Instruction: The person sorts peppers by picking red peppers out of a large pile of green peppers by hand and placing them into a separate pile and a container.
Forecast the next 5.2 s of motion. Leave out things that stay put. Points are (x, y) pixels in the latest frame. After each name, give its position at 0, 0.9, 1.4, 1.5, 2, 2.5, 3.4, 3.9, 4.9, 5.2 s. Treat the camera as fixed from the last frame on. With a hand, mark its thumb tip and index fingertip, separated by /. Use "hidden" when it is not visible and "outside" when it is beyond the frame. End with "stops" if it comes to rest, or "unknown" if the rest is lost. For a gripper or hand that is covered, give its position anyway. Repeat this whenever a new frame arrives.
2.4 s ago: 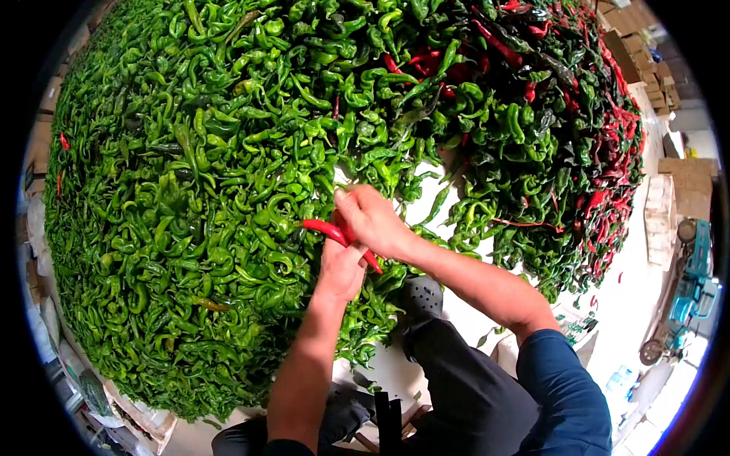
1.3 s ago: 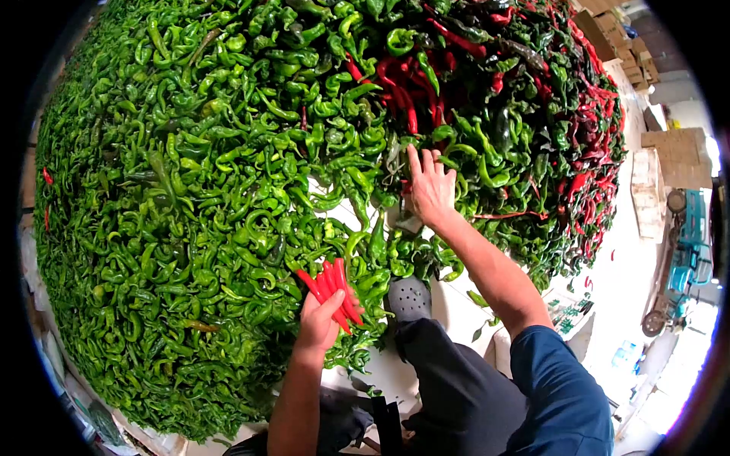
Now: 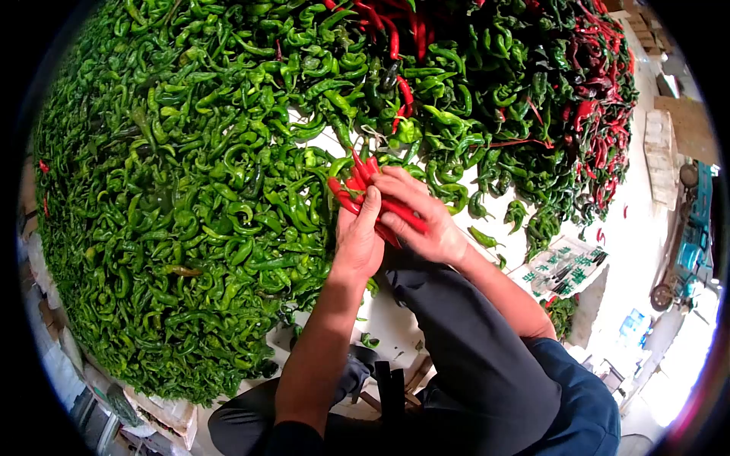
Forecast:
bunch of red peppers: (371, 202) (436, 169) (595, 273) (605, 303) (556, 325) stops
small bunch of red peppers: (404, 103) (404, 103) (404, 103) (404, 103) (404, 103) (405, 91) (387, 131) (399, 137) (591, 312) hidden
left hand: (369, 188)/(374, 170) (444, 209)/(438, 155) (456, 277)/(459, 241) (396, 285)/(398, 255) (301, 413)/(298, 378) (299, 396)/(295, 351) (272, 387)/(266, 346) (274, 386)/(266, 345) (307, 401)/(301, 365) (309, 392)/(307, 354)
right hand: (387, 219)/(381, 182) (444, 181)/(422, 168) (582, 279)/(586, 260) (594, 301)/(600, 287) (583, 312)/(600, 305) (405, 108)/(417, 103) (378, 130)/(395, 135) (397, 150)/(404, 143) (581, 312)/(582, 312) (513, 248)/(515, 229)

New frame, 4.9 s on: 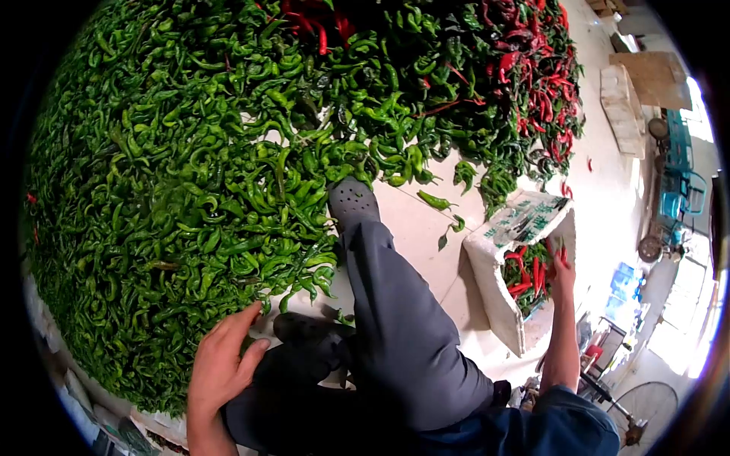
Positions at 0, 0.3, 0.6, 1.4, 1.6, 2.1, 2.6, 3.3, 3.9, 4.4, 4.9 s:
dark red pepper: (227, 63) (227, 63) (227, 63) (227, 63) (227, 63) (227, 63) (227, 63) (227, 63) (220, 94) (215, 130) (214, 111)
green pepper: hidden hidden hidden hidden hidden hidden hidden (249, 83) (217, 85) (224, 114) (230, 103)
left hand: (263, 347)/(255, 309) (264, 336)/(257, 297) (254, 328)/(248, 287) (273, 361)/(264, 325) (271, 342)/(262, 303) (249, 338)/(244, 299) (242, 337)/(236, 296) (229, 334)/(226, 297) (215, 337)/(211, 301) (220, 346)/(214, 306) (218, 350)/(213, 309)
right hand: (551, 258)/(554, 259) (453, 195)/(450, 177) (299, 146)/(301, 134) (559, 241)/(561, 233) (359, 153)/(347, 130) (311, 195)/(313, 165) (298, 162)/(312, 156) (244, 91)/(244, 86) (215, 100)/(214, 94) (215, 130)/(221, 130) (211, 107)/(209, 109)

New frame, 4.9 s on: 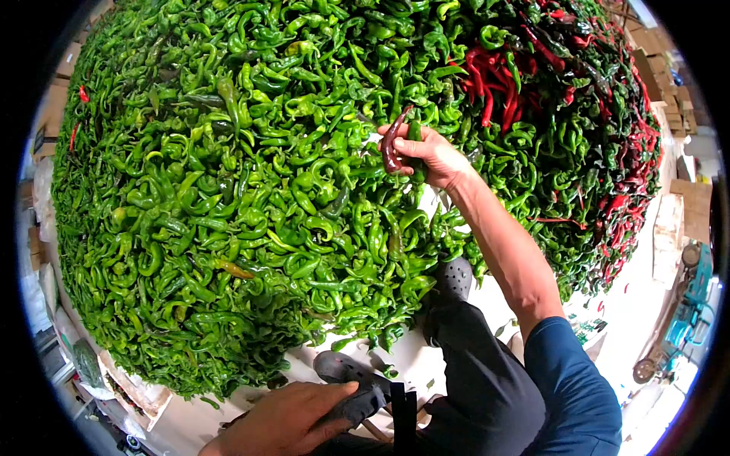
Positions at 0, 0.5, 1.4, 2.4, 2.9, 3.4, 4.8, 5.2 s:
dark red pepper: (391, 142) (407, 177) (393, 326) (375, 305) (308, 409) (314, 398) (325, 400) (437, 319)
green pepper: (415, 146) (432, 173) (413, 308) hidden hidden hidden hidden hidden
left hand: (343, 424)/(353, 385) (358, 432)/(371, 395) (395, 372)/(382, 317) (396, 327)/(395, 318) (352, 416)/(354, 402) (350, 408)/(355, 390) (362, 407)/(365, 391) (435, 332)/(438, 315)
right hand: (396, 140)/(380, 134) (405, 178)/(403, 171) (401, 344)/(404, 317) (509, 145)/(525, 115) (468, 201)/(473, 167) (482, 203)/(484, 195) (573, 364)/(583, 352) (535, 249)/(548, 249)

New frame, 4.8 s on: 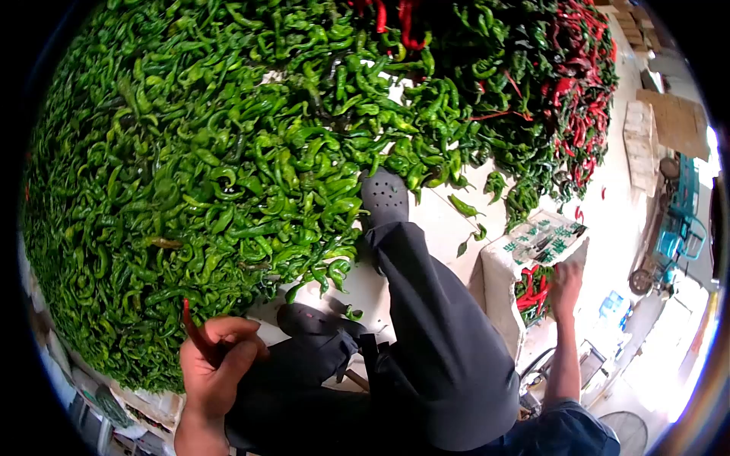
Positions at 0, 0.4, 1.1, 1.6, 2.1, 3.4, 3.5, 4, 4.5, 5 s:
dark red pepper: (198, 336) (345, 238) (453, 79) (405, 90) hidden hidden hidden (249, 166) (370, 241) (298, 238)
bunch of green peppers: (420, 148) (420, 148) (427, 142) (370, 161) (158, 209) hidden hidden hidden hidden hidden
handful of green peppers: hidden hidden hidden hidden (467, 171) (419, 156) (396, 139) hidden hidden hidden
handful of green peppers: hidden hidden hidden (523, 197) (523, 197) (523, 197) (523, 197) (525, 194) (537, 195) (485, 177)
left hand: (252, 346)/(252, 327) (353, 253)/(354, 234) (458, 91)/(452, 80) (419, 104)/(398, 111) (107, 196)/(110, 194) (434, 217)/(438, 209) (417, 194)/(415, 182) (238, 171)/(251, 143) (363, 243)/(374, 230) (306, 243)/(306, 235)
right hand: (553, 275)/(563, 260) (475, 149)/(492, 149) (470, 130)/(468, 133) (412, 132)/(391, 133) (266, 224)/(239, 164) (420, 156)/(427, 132) (392, 146)/(389, 123) (490, 184)/(502, 172) (504, 163)/(508, 163) (485, 173)/(500, 175)

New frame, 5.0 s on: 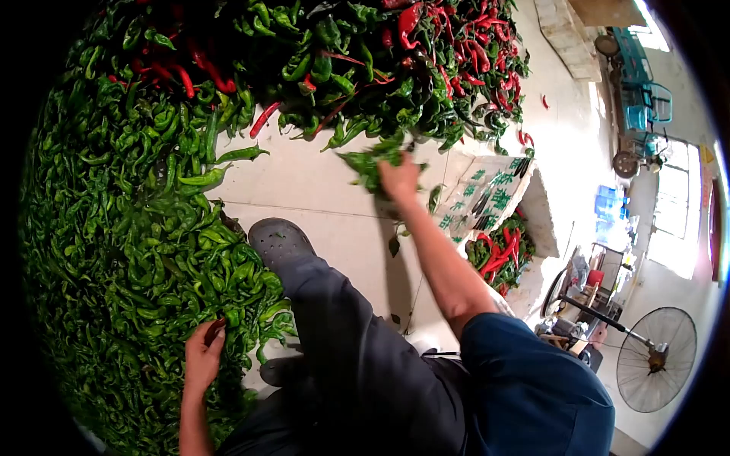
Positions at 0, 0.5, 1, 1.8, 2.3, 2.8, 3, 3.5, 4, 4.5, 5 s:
dark red pepper: (213, 331) (215, 336) (207, 339) (218, 334) (299, 346) (336, 325) (334, 313) (295, 331) (245, 350) (187, 370) (180, 374)
handful of green peppers: (379, 165) (231, 184) hidden hidden hidden hidden hidden hidden hidden hidden hidden
few small green peppers: (397, 227) (397, 227) (388, 233) (346, 200) (175, 270) hidden hidden hidden hidden hidden hidden
olive green pepper: hidden hidden hidden hidden hidden hidden hidden hidden hidden (175, 321) (277, 247)
left hand: (220, 333)/(220, 323) (224, 337)/(225, 326) (216, 340)/(217, 327) (223, 337)/(223, 324) (294, 353)/(300, 345) (328, 334)/(331, 325) (329, 324)/(327, 320) (287, 340)/(275, 341) (275, 339)/(263, 342) (195, 375)/(191, 358) (200, 382)/(184, 366)
right hand: (376, 162)/(399, 153) (391, 191)/(397, 171) (393, 229)/(404, 218) (353, 201)/(358, 182) (230, 245)/(221, 210) (364, 201)/(368, 189) (371, 205)/(376, 192) (247, 232)/(246, 219) (187, 334)/(180, 316) (189, 337)/(184, 325) (293, 278)/(301, 268)

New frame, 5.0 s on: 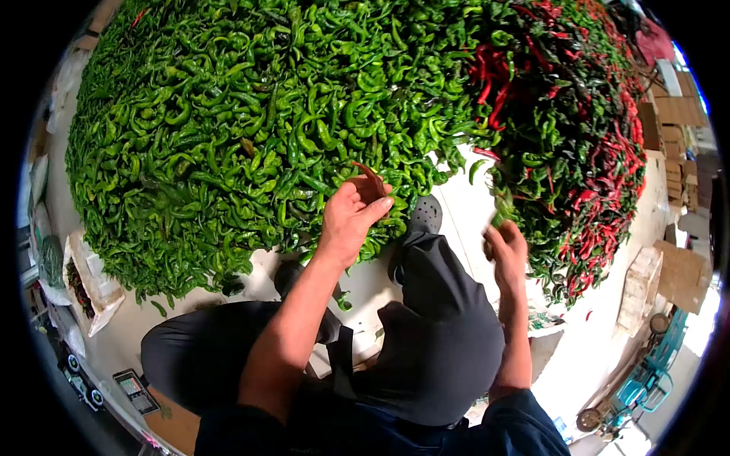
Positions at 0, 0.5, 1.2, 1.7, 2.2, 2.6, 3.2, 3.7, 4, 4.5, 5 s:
dark red pepper: (372, 181) (339, 207) hidden hidden hidden hidden hidden hidden hidden hidden hidden
olive green pepper: (502, 213) (508, 351) hidden hidden hidden hidden hidden hidden hidden hidden hidden
large bunch of green peppers: hidden hidden hidden hidden (374, 211) (378, 211) (362, 187) (357, 155) (272, 113) hidden hidden
left hand: (387, 202)/(379, 183) (365, 223)/(359, 211) (181, 319)/(183, 314) (91, 321)/(94, 307) (339, 251)/(352, 254) (342, 262)/(356, 253) (340, 227)/(349, 211) (334, 193)/(352, 174) (256, 171)/(272, 139) (46, 172)/(61, 146) (320, 270)/(327, 273)
right hand: (490, 232)/(493, 233) (519, 339)/(519, 336) (441, 297)/(442, 299) (555, 272)/(550, 273) (414, 167)/(418, 181) (435, 187)/(416, 196) (415, 166)/(398, 162) (406, 128)/(385, 125) (297, 62)/(283, 75) (264, 33)/(301, 14) (409, 234)/(423, 242)

